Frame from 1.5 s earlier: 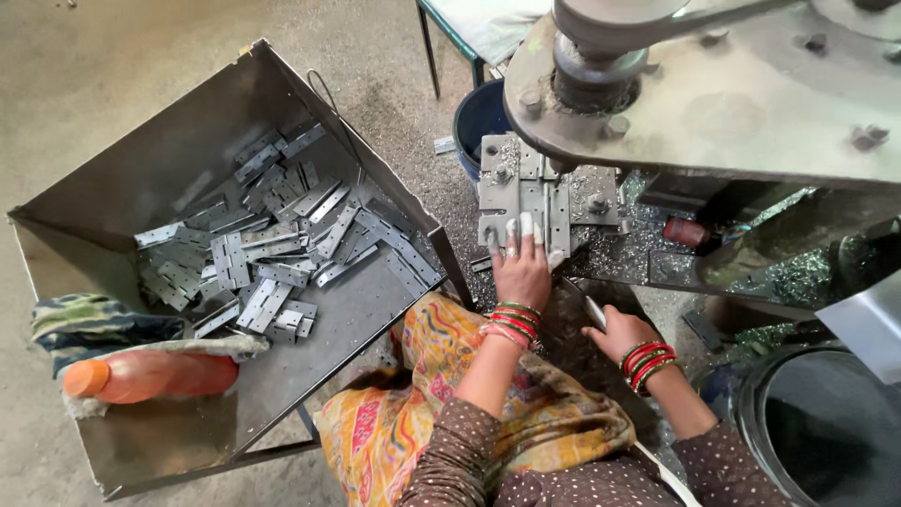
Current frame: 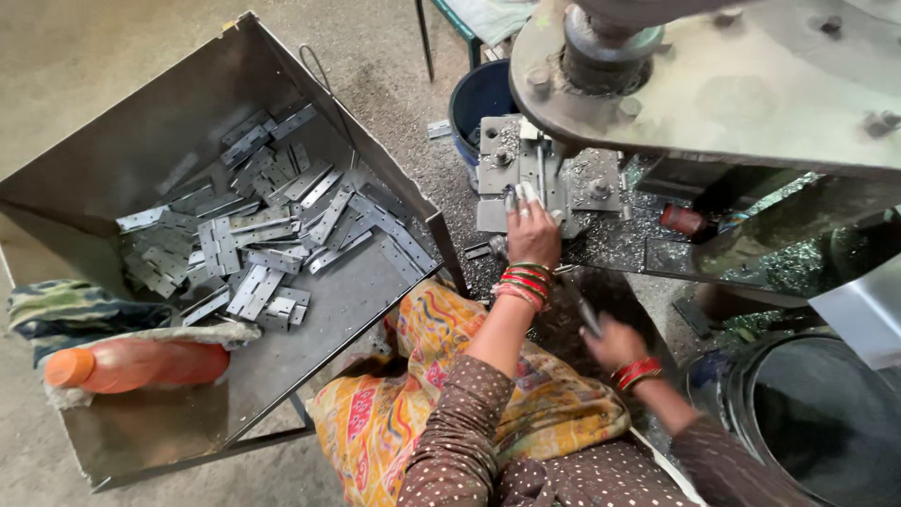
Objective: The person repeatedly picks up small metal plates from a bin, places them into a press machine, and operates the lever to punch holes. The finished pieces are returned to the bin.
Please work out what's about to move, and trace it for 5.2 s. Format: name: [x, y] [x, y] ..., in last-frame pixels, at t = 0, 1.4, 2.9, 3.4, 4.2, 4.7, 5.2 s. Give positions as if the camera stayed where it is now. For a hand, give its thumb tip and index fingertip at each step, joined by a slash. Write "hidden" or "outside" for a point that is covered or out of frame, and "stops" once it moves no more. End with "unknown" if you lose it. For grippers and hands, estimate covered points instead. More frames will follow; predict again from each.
steel hinge plate: [542, 176] [546, 169] [551, 203] [531, 206] [545, 198] [541, 180] [544, 170]
left hand: [555, 213]/[533, 202] [541, 216]/[537, 211] [561, 230]/[552, 226] [528, 239]/[504, 217] [542, 239]/[534, 223] [540, 225]/[533, 212] [544, 214]/[539, 208]

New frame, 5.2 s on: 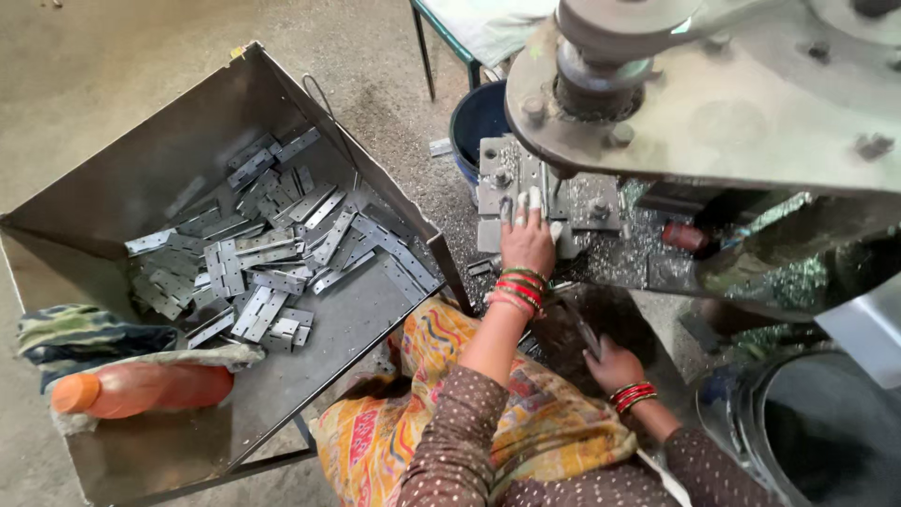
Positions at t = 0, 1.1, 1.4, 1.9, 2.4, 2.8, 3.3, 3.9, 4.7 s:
steel press lever handle: [588, 338] [642, 316] [667, 308] [660, 311] [657, 327] [645, 313] [607, 310] [598, 310] [595, 325]
steel hinge plate: [543, 189] [543, 164] stops
steel hinge plate: [277, 282] [277, 282] [277, 282] [278, 278] [283, 276] [315, 295] [528, 239] [546, 224] [545, 221]
left hand: [546, 232]/[540, 225] [441, 284]/[432, 262] [332, 272]/[295, 280] [310, 284]/[292, 285] [307, 267]/[299, 272] [340, 304]/[334, 290] [519, 265]/[506, 250] [543, 255]/[538, 244] [548, 258]/[540, 246]
right hand: [577, 343]/[597, 336] [623, 332]/[653, 334] [646, 325]/[660, 309] [643, 328]/[670, 328] [637, 339]/[656, 330] [630, 331]/[657, 329] [597, 328]/[621, 323] [587, 330]/[614, 324] [585, 340]/[607, 333]

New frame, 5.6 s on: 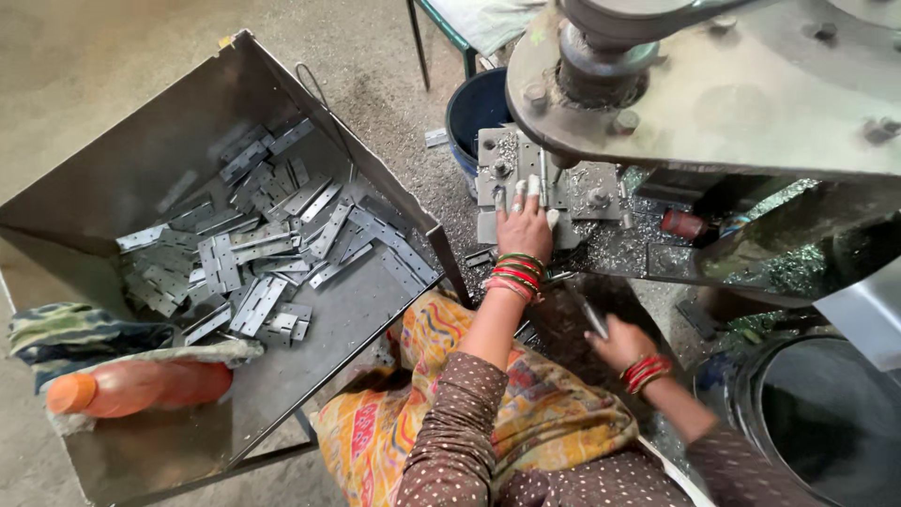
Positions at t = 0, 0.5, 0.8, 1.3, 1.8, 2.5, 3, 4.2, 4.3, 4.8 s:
steel hinge plate: [543, 177] [541, 169] [538, 175] [547, 219] [547, 247] [517, 226] [545, 228] [543, 208] [543, 209] [538, 190]
left hand: [542, 220]/[539, 213] [535, 210]/[535, 204] [532, 207]/[532, 203] [542, 261]/[538, 244] [529, 252]/[523, 241] [538, 232]/[531, 215] [558, 263]/[532, 227] [547, 241]/[534, 222] [545, 242]/[535, 224] [541, 232]/[531, 220]

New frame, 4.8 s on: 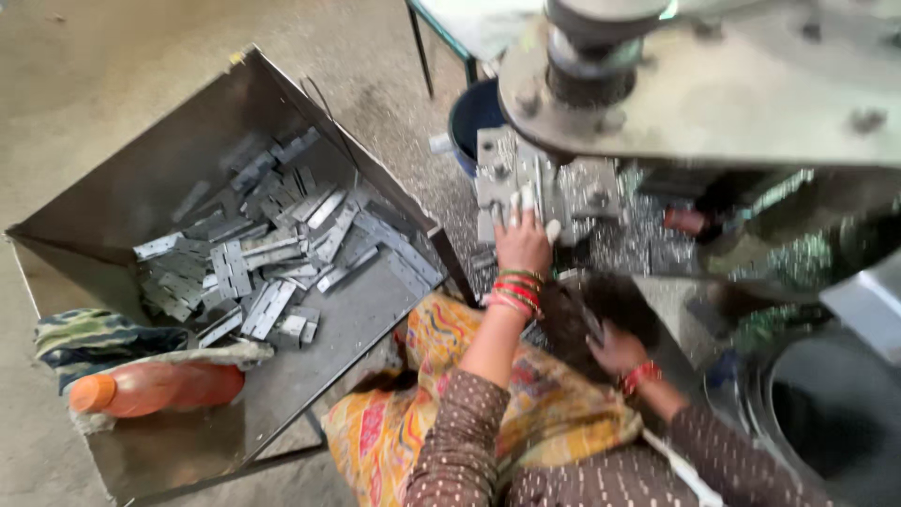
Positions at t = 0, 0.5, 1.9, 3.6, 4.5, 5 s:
steel press lever handle: [591, 325] [594, 324] [638, 290] [580, 307] [566, 303] [587, 308]
steel hinge plate: [539, 190] [543, 177] [537, 164] stops
steel hinge plate: [268, 308] [268, 308] [268, 308] hidden [495, 292] [506, 254]
left hand: [544, 232]/[534, 220] [547, 221]/[538, 213] [437, 323]/[418, 309] unknown
right hand: [575, 331]/[593, 322] [583, 329]/[603, 320] [623, 308]/[649, 306] [573, 325]/[591, 319] [560, 327]/[577, 319] [580, 326]/[602, 322]

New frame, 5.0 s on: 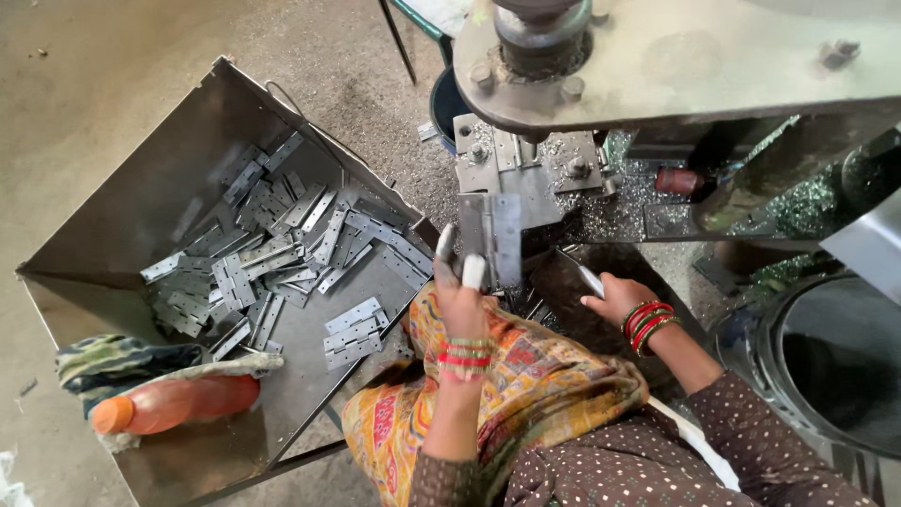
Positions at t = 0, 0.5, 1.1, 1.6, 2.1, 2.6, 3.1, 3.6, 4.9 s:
steel hinge plate: [490, 239] [485, 219] [504, 226] [534, 205] [532, 192] [532, 192] [534, 182] [533, 183] [529, 174]
left hand: [476, 263]/[453, 237] [479, 245]/[463, 230] [495, 252]/[465, 231] [556, 240]/[533, 214] [554, 209]/[530, 194] [543, 209]/[529, 193] [545, 205]/[530, 189] [549, 206]/[533, 192] [544, 203]/[530, 185]
right hand: [585, 300]/[607, 293] [588, 299]/[610, 290] [587, 296]/[607, 287] [593, 290]/[613, 280] [595, 289]/[615, 277] [593, 297]/[611, 286] [591, 300]/[608, 285] [586, 302]/[606, 287] [596, 292]/[617, 276]

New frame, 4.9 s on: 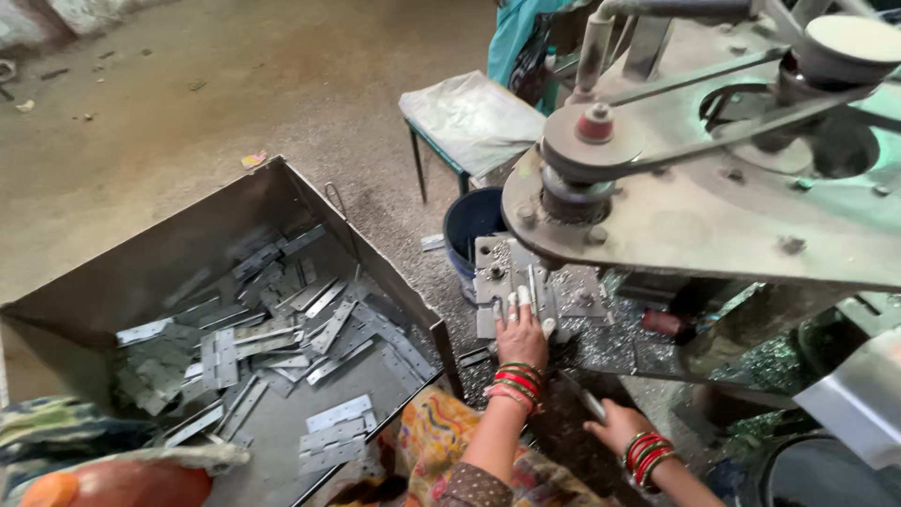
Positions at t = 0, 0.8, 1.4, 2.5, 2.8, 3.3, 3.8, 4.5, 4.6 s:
steel press lever handle: [593, 406] [591, 408] [588, 409] [585, 428] [591, 411] [593, 420] [586, 431] [585, 405] [585, 405]
steel hinge plate: [532, 296] [530, 299] [531, 301] [529, 289] [529, 284] [534, 284] [527, 272] [547, 340] [554, 343]
left hand: [539, 324]/[527, 306] [535, 330]/[525, 315] [531, 332]/[523, 316] [531, 327]/[524, 313] [532, 320]/[528, 314] [532, 324]/[530, 314] [525, 308]/[525, 299] [537, 363]/[537, 345] [534, 359]/[532, 343]
right hand: [582, 422]/[603, 408] [581, 426]/[600, 417] [578, 426]/[599, 416] [572, 434]/[591, 423] [581, 431]/[604, 423] [580, 438]/[602, 434] [573, 439]/[591, 426] [581, 424]/[601, 413] [580, 423]/[600, 413]

